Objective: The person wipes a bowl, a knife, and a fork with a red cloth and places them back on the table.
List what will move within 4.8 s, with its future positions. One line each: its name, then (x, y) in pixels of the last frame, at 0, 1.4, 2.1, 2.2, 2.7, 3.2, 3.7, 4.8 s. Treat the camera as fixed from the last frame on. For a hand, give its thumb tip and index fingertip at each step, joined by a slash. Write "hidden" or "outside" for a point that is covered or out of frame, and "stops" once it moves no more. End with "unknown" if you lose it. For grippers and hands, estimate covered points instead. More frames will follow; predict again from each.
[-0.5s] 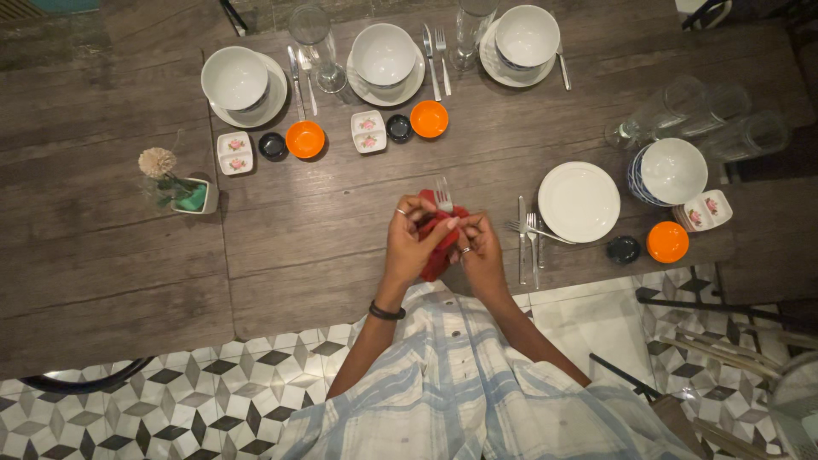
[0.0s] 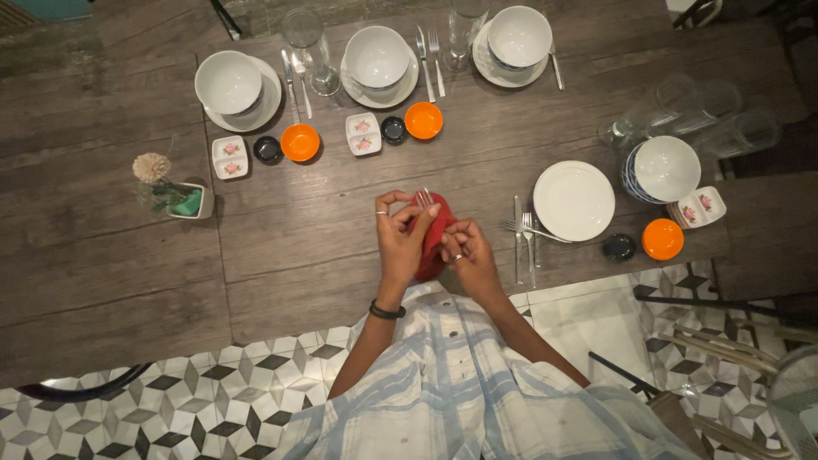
silver fork: (441, 229) (451, 234) (447, 241) (446, 243) (451, 231) (444, 234) (452, 228) (476, 228)
red cloth: (431, 234) (433, 230) (429, 228) (430, 229) (431, 224) (428, 220) (430, 221) (450, 237)
left hand: (432, 210)/(407, 197) (443, 218)/(423, 198) (423, 202)/(405, 193) (416, 200)/(406, 192) (442, 216)/(428, 197) (445, 217)/(428, 202) (453, 224)/(443, 212) (460, 212)/(454, 203)
right hand: (444, 238)/(448, 235) (450, 227)/(450, 228) (441, 243)/(442, 241) (441, 242)/(440, 240) (451, 231)/(452, 220) (460, 215)/(457, 206) (464, 198)/(458, 198) (467, 227)/(465, 214)

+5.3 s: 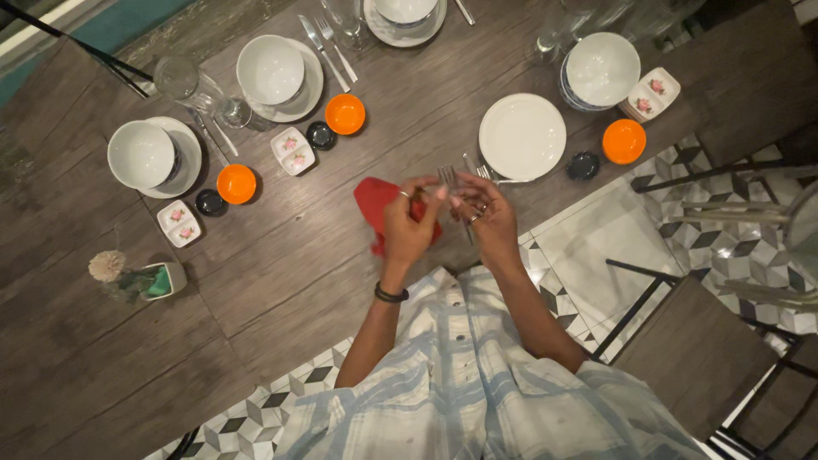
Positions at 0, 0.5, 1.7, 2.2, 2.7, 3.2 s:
silver fork: (459, 204) (524, 92) (490, 20) (482, 25) (485, 25) (487, 15)
red cloth: (386, 212) (447, 187) (475, 130) (471, 137) (472, 144) (475, 144)
left hand: (442, 193)/(435, 182) (517, 145)/(512, 140) (507, 44)/(499, 30) (497, 56)/(493, 45) (500, 57)/(496, 53) (555, 108)/(540, 64)
right hand: (455, 203)/(460, 177) (516, 94)/(524, 73) (472, 29)/(476, 21) (472, 37)/(474, 29) (472, 35)/(477, 28) (525, 39)/(516, 22)

